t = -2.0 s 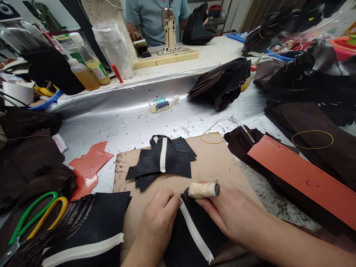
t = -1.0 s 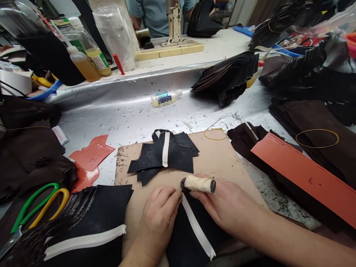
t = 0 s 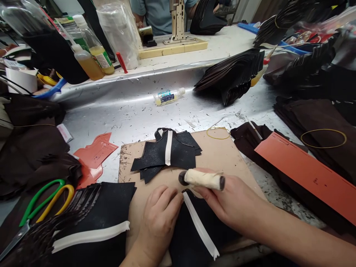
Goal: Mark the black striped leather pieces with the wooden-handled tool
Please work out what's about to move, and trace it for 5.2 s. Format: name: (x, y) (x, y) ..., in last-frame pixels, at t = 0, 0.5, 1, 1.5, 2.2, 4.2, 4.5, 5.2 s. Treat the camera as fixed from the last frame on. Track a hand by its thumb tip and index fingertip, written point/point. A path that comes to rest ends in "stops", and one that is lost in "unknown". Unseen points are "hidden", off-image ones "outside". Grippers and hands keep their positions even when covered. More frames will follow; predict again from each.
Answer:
wooden-handled hammer tool: (202, 179) (204, 184) (208, 180) (199, 193) (197, 193) (289, 158) (292, 177) (224, 185)
black leather piece with white stripe: (199, 227) (199, 228) (198, 231) (198, 232) (197, 234) (97, 227) stops
black leather piece with white stripe: (167, 151) (167, 151) (167, 151) (167, 151) (167, 151) (175, 148) (211, 230) (207, 225)
left hand: (177, 199)/(185, 195) (178, 199)/(185, 194) (179, 201)/(185, 196) (179, 198)/(184, 193) (178, 205)/(184, 200) (173, 130)/(177, 131) (199, 196)/(203, 197) (196, 193)/(199, 188)
right hand: (198, 185)/(188, 180) (199, 187)/(191, 186) (200, 188)/(192, 189) (199, 196)/(189, 192) (196, 197)/(188, 196) (269, 164)/(251, 160) (262, 183)/(244, 171) (219, 189)/(210, 189)

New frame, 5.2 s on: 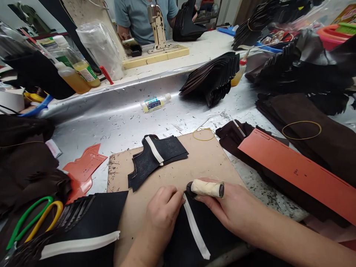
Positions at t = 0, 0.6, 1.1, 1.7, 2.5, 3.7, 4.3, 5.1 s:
wooden-handled hammer tool: (205, 188) (201, 189) (200, 191) (213, 194) (195, 197) (220, 216) (214, 211) (214, 210)
left hand: (181, 199)/(185, 194) (181, 201)/(187, 198) (179, 200)/(185, 197) (180, 204)/(186, 200) (178, 210)/(183, 201) (184, 196)/(188, 196) (187, 196)/(190, 196) (182, 208)/(189, 202)
right hand: (201, 193)/(194, 194) (199, 193)/(191, 194) (198, 196)/(189, 193) (197, 197)/(186, 184) (195, 199)/(186, 193) (213, 223)/(202, 216) (211, 214)/(199, 204) (209, 213)/(201, 211)

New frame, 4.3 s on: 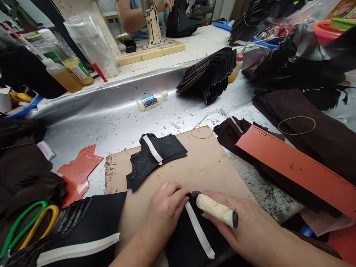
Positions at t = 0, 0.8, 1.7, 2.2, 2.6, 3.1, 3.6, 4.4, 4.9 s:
wooden-handled hammer tool: (214, 208) (215, 208) (207, 191) (220, 180) (232, 168) (249, 152) (190, 146) (203, 185) (204, 185)
black leather piece with white stripe: (198, 231) (201, 230) (202, 232) outside (90, 249) stops
black leather piece with white stripe: (154, 152) (154, 152) (154, 152) (154, 152) (153, 156) (173, 158) (203, 246) (197, 219) (197, 219)
left hand: (187, 195)/(191, 194) (182, 207)/(189, 200) (176, 203)/(173, 203) (51, 254)/(36, 256) (145, 139)/(144, 140) (156, 162)/(163, 163) (189, 236)/(204, 235) (175, 194)/(179, 195) (178, 192)/(178, 187)
right hand: (212, 211)/(199, 202) (209, 211)/(202, 209) (199, 200)/(193, 200) unknown

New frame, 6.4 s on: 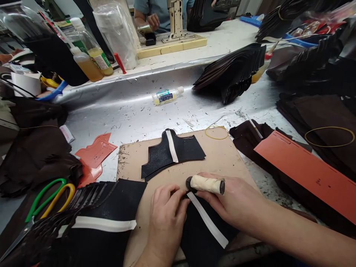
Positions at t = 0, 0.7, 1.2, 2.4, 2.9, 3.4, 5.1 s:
wooden-handled hammer tool: (205, 185) (204, 188) (225, 195) (212, 201) (225, 205) hidden (212, 136)
black leather piece with white stripe: (206, 222) (209, 227) (208, 224) (210, 227) (209, 228) (190, 216) (109, 213)
black leather piece with white stripe: (172, 148) (172, 148) (172, 148) (172, 148) (172, 148) (172, 148) (201, 228)
left hand: (184, 196)/(187, 190) (185, 204)/(191, 198) (186, 204)/(191, 200) (187, 216)/(192, 207) (182, 212)/(179, 222) (167, 222)/(164, 226) (172, 167)/(174, 175)
right hand: (200, 189)/(197, 190) (201, 192)/(196, 194) (205, 195)/(191, 183) (210, 203)/(202, 202) (199, 205)/(188, 199) unknown

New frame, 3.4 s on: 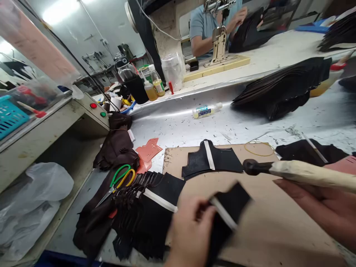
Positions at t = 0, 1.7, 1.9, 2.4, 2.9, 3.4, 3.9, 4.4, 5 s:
wooden-handled hammer tool: hidden (254, 145) (289, 166) (261, 191) (265, 194) (268, 195) (255, 190) stops
black leather piece with white stripe: (224, 215) (163, 188) stops
black leather piece with white stripe: (210, 157) (236, 203) (244, 224) (246, 224) (247, 226) (250, 221) (251, 224) stops
left hand: (206, 207)/(203, 209) (222, 156)/(220, 165) (228, 195)/(232, 196) (228, 189)/(234, 190) (230, 183)/(233, 191) (231, 191)/(239, 188) (233, 191)/(235, 192) (231, 194)/(237, 192) (226, 192)/(230, 193)

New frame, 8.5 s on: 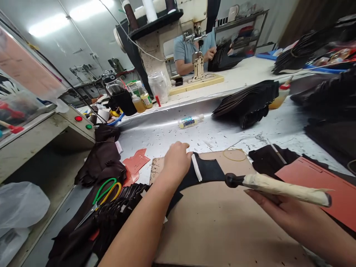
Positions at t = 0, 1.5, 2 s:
wooden-handled hammer tool: (278, 189) (257, 187) (246, 187)
black leather piece with white stripe: (197, 169) (245, 223) (245, 223)
left hand: (188, 154)/(187, 150) (225, 194)/(231, 196) (224, 193)/(229, 191)
right hand: (246, 191)/(242, 182) (244, 187)/(238, 190) (240, 188)/(237, 192)

